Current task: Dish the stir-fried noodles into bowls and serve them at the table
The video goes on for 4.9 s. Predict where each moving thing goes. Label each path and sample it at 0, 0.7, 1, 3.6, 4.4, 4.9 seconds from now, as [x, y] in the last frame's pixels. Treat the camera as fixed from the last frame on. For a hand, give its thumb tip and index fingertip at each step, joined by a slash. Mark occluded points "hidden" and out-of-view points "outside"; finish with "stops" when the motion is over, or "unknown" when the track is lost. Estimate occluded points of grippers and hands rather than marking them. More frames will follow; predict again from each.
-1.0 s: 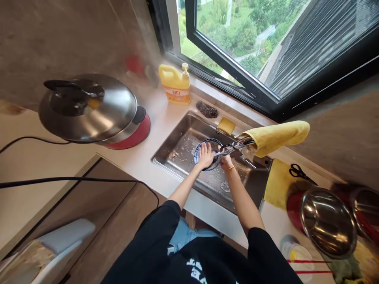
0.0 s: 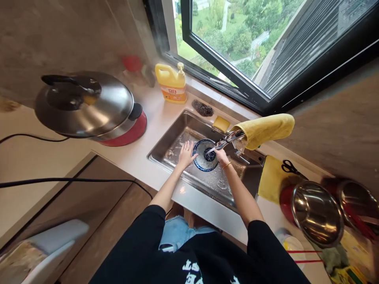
blue-and-white patterned bowl: [202, 147] [203, 147] [200, 152] hidden outside outside
left hand: [198, 154]/[198, 146] [201, 157]/[202, 155] [189, 162]/[193, 149] unknown

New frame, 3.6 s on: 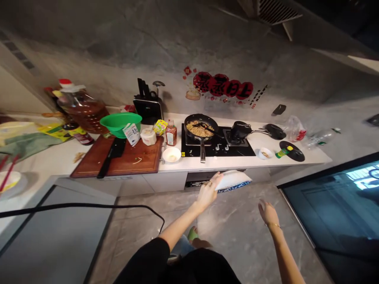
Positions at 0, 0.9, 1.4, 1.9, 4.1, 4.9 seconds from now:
blue-and-white patterned bowl: [233, 182] [180, 148] [183, 147] [186, 146] hidden [188, 144]
black long-handled spatula: [207, 127] [213, 112] [222, 102] [218, 120] [225, 90] [213, 110]
left hand: [214, 186]/[223, 174] [177, 157]/[173, 152] unknown
right hand: [259, 205]/[257, 202] [214, 127]/[211, 125] [225, 104]/[224, 106] [225, 126]/[226, 128] [239, 99]/[237, 101] [219, 117]/[218, 118]

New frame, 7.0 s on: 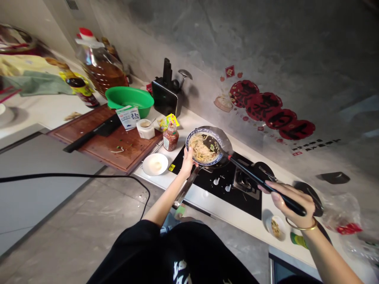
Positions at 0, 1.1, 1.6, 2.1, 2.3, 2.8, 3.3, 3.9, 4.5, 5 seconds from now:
blue-and-white patterned bowl: [205, 147] [199, 144] [200, 145] [200, 145] [197, 143] [194, 148] [217, 179] [237, 207] [240, 200] [241, 200]
black long-handled spatula: [250, 172] [249, 154] [246, 158] [238, 175] [241, 171] [239, 168] [235, 151] [237, 175] [228, 169] [223, 174]
left hand: [191, 147]/[193, 146] [188, 147]/[185, 142] [188, 148]/[186, 144] [191, 149]/[185, 143] [188, 148]/[184, 143] [180, 149]/[183, 146] unknown
right hand: [272, 194]/[269, 184] [273, 169]/[268, 166] [272, 175]/[266, 172] [249, 190]/[245, 183] [254, 192]/[250, 183] [260, 190]/[257, 182] [237, 155]/[236, 150] [238, 179]/[232, 173] [229, 179]/[226, 172] [214, 232]/[212, 224]

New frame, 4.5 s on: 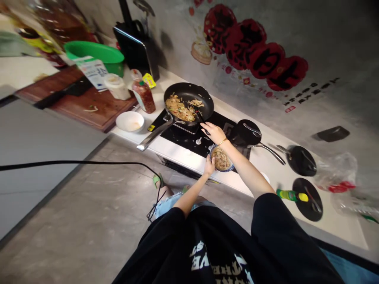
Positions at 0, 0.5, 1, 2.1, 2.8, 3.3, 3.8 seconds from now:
pink-and-white patterned bowl: hidden hidden hidden hidden [171, 167] [167, 171] [114, 177]
black dish rack drawer: [181, 169] [181, 169] [181, 169] [186, 170] [173, 188] [175, 188] [161, 176]
left hand: [215, 157]/[210, 154] [174, 172]/[178, 170] [8, 202]/[30, 194] [161, 172]/[164, 172] [168, 177]/[171, 174] [162, 179]/[165, 179] [105, 192]/[111, 191]
right hand: [202, 130]/[200, 124] [186, 178]/[186, 173] [45, 213]/[45, 210] [186, 167]/[185, 171] [169, 200]/[170, 203] [170, 198]/[172, 200] [130, 173]/[125, 178]

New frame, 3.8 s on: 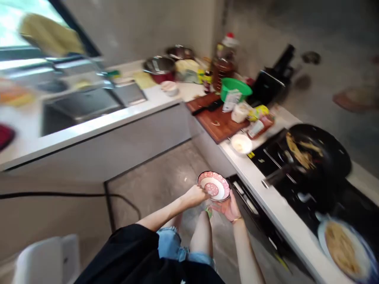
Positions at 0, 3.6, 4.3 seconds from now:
pink-and-white patterned bowl: [213, 186] [95, 86] [93, 68]
left hand: [207, 197]/[208, 199] [95, 97]/[81, 94] [74, 63]/[77, 59]
right hand: [226, 191]/[218, 191] [103, 83]/[94, 78] [103, 63]/[99, 58]

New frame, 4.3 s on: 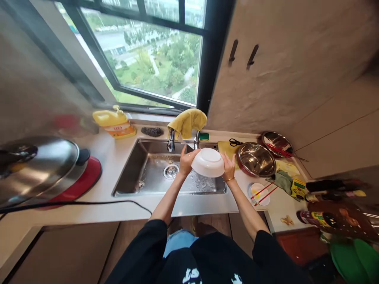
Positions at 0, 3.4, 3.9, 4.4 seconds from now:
pink-and-white patterned bowl: [208, 163] outside outside outside
left hand: [196, 154]/[200, 149] outside outside outside

